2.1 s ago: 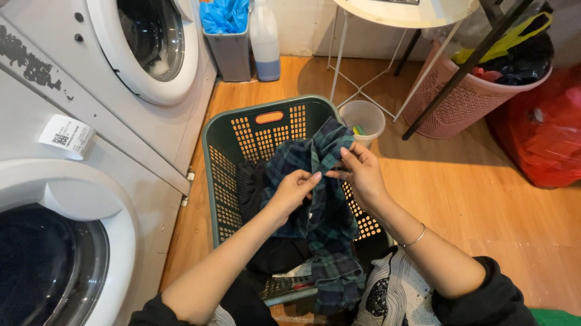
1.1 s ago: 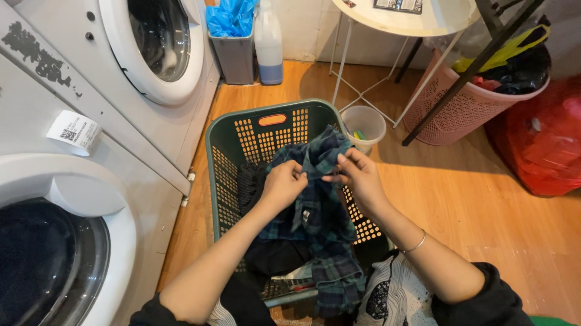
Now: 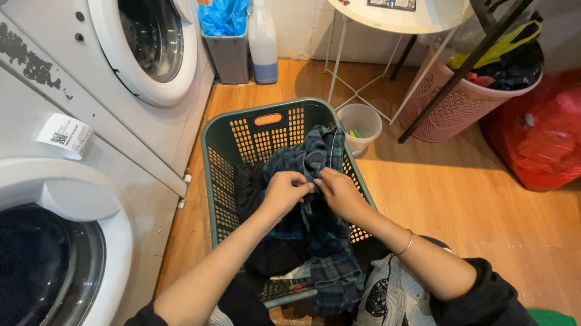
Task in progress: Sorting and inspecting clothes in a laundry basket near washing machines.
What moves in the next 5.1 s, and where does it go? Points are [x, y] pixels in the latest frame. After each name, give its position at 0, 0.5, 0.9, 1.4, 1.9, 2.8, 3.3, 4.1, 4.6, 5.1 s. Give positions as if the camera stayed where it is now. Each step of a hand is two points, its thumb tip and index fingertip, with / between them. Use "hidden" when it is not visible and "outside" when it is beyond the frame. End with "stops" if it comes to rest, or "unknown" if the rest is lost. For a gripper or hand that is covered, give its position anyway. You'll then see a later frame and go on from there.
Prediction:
green and navy plaid shirt: [323, 219] [323, 219] [320, 221] [320, 218] [321, 219] [312, 214] [329, 247] [293, 210] [307, 244] [311, 234]
left hand: [314, 187]/[308, 189] [314, 180]/[308, 181] [310, 181]/[305, 184] [315, 175]/[307, 172] [309, 176]/[305, 175] [218, 196]/[217, 186] [319, 221]/[309, 188] [222, 142]/[221, 128] [289, 190]/[296, 177] [307, 196]/[300, 174]
right hand: [315, 180]/[326, 183] [319, 176]/[323, 189] [315, 181]/[320, 193] [323, 167]/[311, 177] [320, 167]/[309, 177] [371, 139]/[377, 129] [305, 194]/[294, 180] [316, 152]/[306, 142] [310, 137]/[314, 144] [305, 151]/[308, 144]

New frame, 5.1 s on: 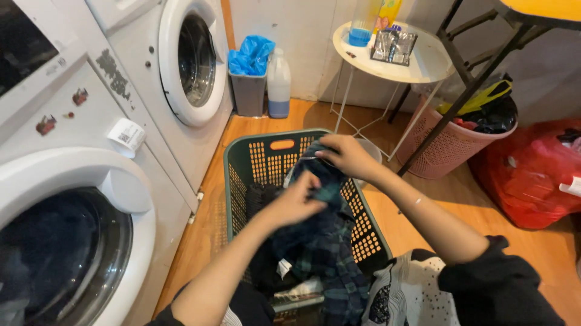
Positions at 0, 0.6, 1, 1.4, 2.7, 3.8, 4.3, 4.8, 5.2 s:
green and navy plaid shirt: [322, 234] [349, 227] [363, 179] [330, 144] [315, 246] [513, 197] [540, 257] [365, 173] [300, 245]
left hand: [321, 199]/[315, 181] [332, 189]/[333, 165] [275, 139]/[280, 128] outside [314, 192]/[306, 190] outside outside [316, 13]/[312, 10] [292, 181]/[294, 181]
right hand: [320, 163]/[322, 158] [383, 149]/[357, 140] [518, 38]/[496, 28] outside [325, 190]/[327, 188] unknown

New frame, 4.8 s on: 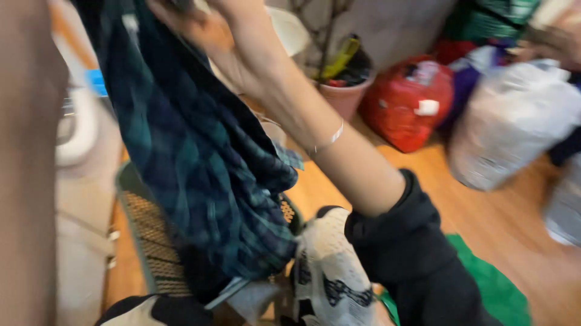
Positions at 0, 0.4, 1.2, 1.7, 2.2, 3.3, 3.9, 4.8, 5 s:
green and navy plaid shirt: [200, 154] [216, 241] [223, 226] [221, 226] [217, 229] [224, 222] [224, 224] [222, 227] [219, 228]
left hand: [67, 19]/[64, 17] [187, 184]/[189, 184] [212, 189]/[212, 186] [203, 190]/[206, 188] [199, 191]/[200, 188] [208, 180]/[202, 178] [207, 184]/[202, 179] [211, 185]/[204, 183] [205, 184]/[195, 178]
right hand: [188, 8]/[164, 10] [217, 181]/[215, 183] [218, 188]/[221, 183] [212, 186]/[211, 186] [204, 184]/[203, 183] [214, 175]/[214, 175] [220, 180]/[218, 182] [209, 187]/[211, 182] [207, 187]/[208, 182]

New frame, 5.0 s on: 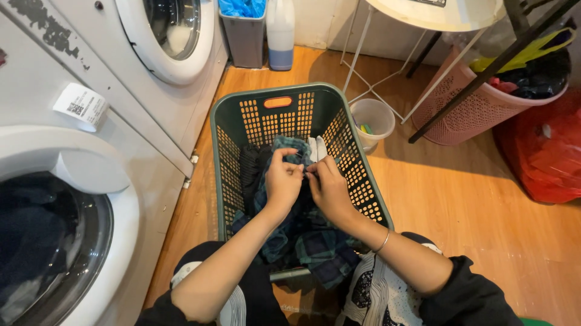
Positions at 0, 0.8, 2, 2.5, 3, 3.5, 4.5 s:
green and navy plaid shirt: [304, 225] [282, 229] [289, 218] [295, 215] [298, 213] [299, 213] [292, 209]
left hand: [302, 166]/[294, 154] [265, 196]/[259, 160] [303, 160]/[292, 126] [305, 160]/[300, 115] [301, 158]/[286, 127] [302, 160]/[285, 119] [286, 145]/[270, 124]
right hand: [308, 176]/[312, 170] [272, 181]/[271, 184] [310, 158]/[311, 156] [308, 159]/[310, 158] [307, 159]/[312, 155] [307, 161]/[308, 154] [296, 177]/[304, 158]

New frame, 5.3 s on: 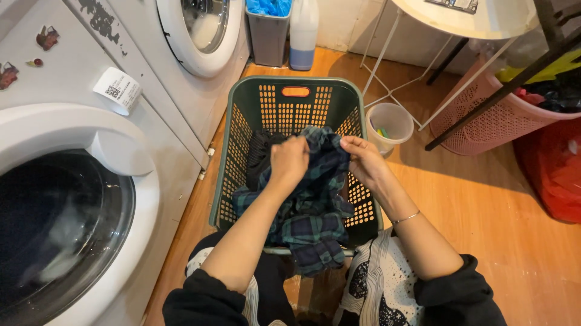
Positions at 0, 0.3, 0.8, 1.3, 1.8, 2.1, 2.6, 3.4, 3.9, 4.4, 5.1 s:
left hand: [305, 155]/[301, 146] [278, 127]/[275, 120] [318, 152]/[322, 139] [321, 153]/[323, 145] [317, 148]/[316, 143] [318, 150]/[314, 146] [323, 157]/[319, 152] [321, 153]/[316, 151] [319, 165]/[313, 150] [308, 144]/[301, 143] [283, 131]/[285, 122]
right hand: [345, 141]/[342, 141] [336, 156]/[340, 157] [334, 147]/[333, 148] [330, 149]/[331, 150] [331, 149]/[329, 150] [329, 153]/[328, 153] [328, 156]/[328, 160] [324, 156]/[326, 158] [325, 155]/[326, 155] [328, 156]/[328, 154] [336, 148]/[335, 149]

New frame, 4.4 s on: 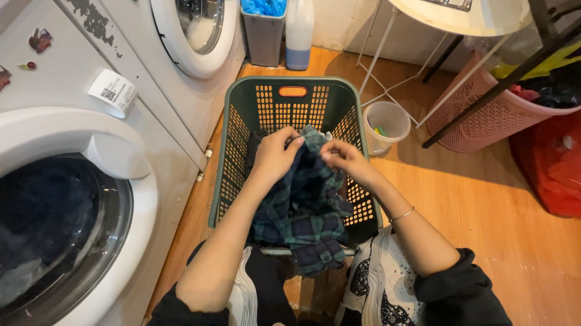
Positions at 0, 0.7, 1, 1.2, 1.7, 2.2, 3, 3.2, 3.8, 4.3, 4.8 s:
left hand: [304, 144]/[297, 143] [279, 131]/[280, 123] [298, 141]/[300, 134] [305, 143]/[307, 138] [317, 155]/[312, 150] [320, 157]/[312, 151] [312, 151]/[315, 147] [312, 151]/[313, 147] [311, 154]/[308, 151] [312, 162]/[311, 159] [314, 162]/[316, 149]
right hand: [325, 156]/[325, 154] [332, 148]/[331, 148] [333, 147]/[330, 146] [338, 144]/[335, 142] [333, 146]/[333, 147] [326, 151]/[323, 150] [323, 154]/[321, 154] [323, 153]/[322, 153] [322, 154]/[319, 154] [319, 162]/[318, 165] [317, 166]/[317, 169]

